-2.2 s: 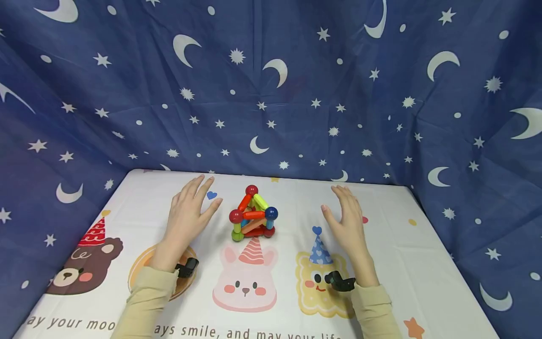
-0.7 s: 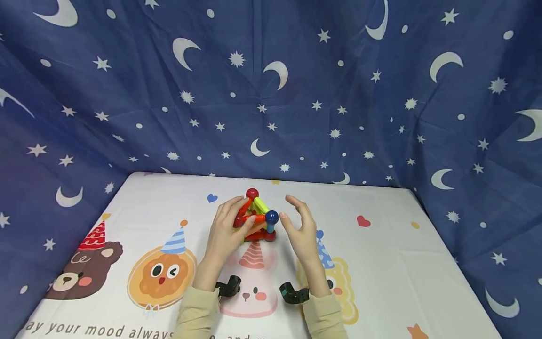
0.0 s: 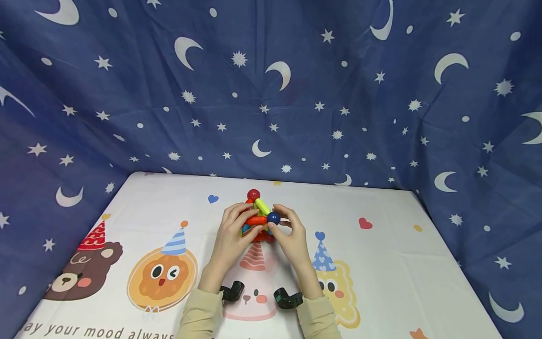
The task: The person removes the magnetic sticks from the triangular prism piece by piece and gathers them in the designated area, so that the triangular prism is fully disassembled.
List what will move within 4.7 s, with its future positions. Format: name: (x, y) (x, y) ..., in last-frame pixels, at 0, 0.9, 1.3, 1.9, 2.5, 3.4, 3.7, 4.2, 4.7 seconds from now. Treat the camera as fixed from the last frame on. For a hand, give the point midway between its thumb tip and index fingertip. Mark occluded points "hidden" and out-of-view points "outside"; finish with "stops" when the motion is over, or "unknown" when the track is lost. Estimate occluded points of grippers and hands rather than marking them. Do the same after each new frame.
dark blue magnetic ball: (274, 218) (274, 218) (273, 218) (273, 219) (274, 219) (273, 219) (273, 219) (273, 219) (298, 219)
right hand: (271, 214) (266, 217) (266, 217) (266, 217) (267, 217) (267, 218) (267, 218) (267, 218) (285, 209)

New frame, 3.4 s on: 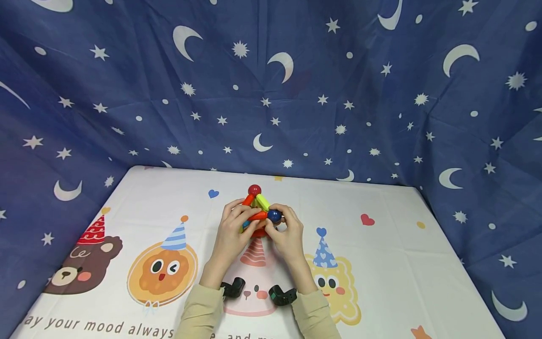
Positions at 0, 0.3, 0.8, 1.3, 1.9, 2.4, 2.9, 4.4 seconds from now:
dark blue magnetic ball: (274, 216) (274, 215) (274, 215) (299, 215) (301, 215) (303, 213) (303, 196) (301, 192)
right hand: (268, 215) (268, 215) (268, 214) (287, 206) (291, 207) (302, 204) (298, 193) (299, 190)

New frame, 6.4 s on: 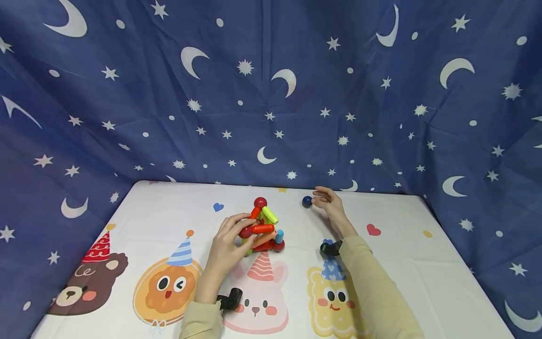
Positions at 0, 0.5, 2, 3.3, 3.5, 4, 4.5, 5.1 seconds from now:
right hand: (313, 193) (318, 194) (279, 216) (258, 227) stops

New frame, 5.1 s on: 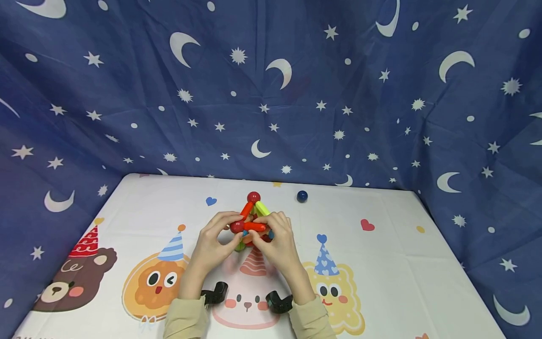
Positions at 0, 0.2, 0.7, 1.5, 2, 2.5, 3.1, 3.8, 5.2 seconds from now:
red magnetic stick: (255, 227) (255, 227) (251, 231) (278, 216) (294, 209) (306, 201) (305, 203) (302, 209) (302, 210)
right hand: (251, 228) (251, 228) (250, 231) (275, 216) (295, 209) (308, 201) (307, 203) stops

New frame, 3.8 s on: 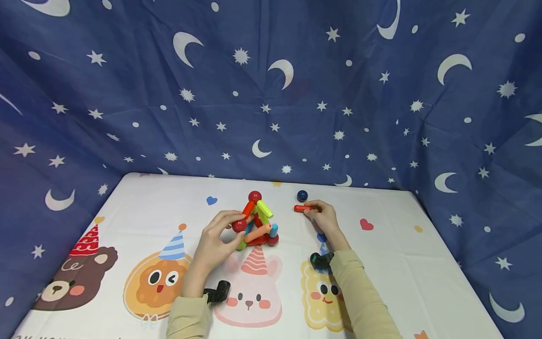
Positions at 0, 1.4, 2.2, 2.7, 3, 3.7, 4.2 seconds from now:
right hand: (305, 207) (308, 206) (316, 197) (314, 194) (302, 195) (269, 202) (261, 203)

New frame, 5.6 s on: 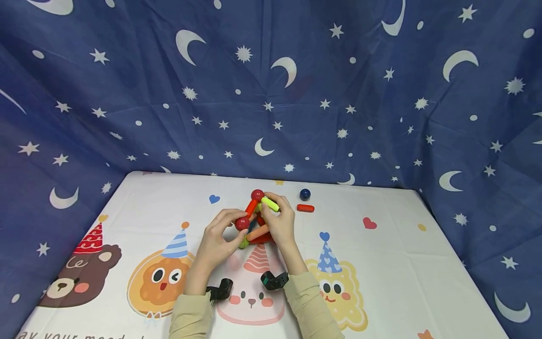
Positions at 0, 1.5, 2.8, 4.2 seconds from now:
neon yellow magnetic stick: (270, 203) (287, 201) (315, 211) (306, 214)
right hand: (263, 199) (284, 200) (316, 211) (312, 214)

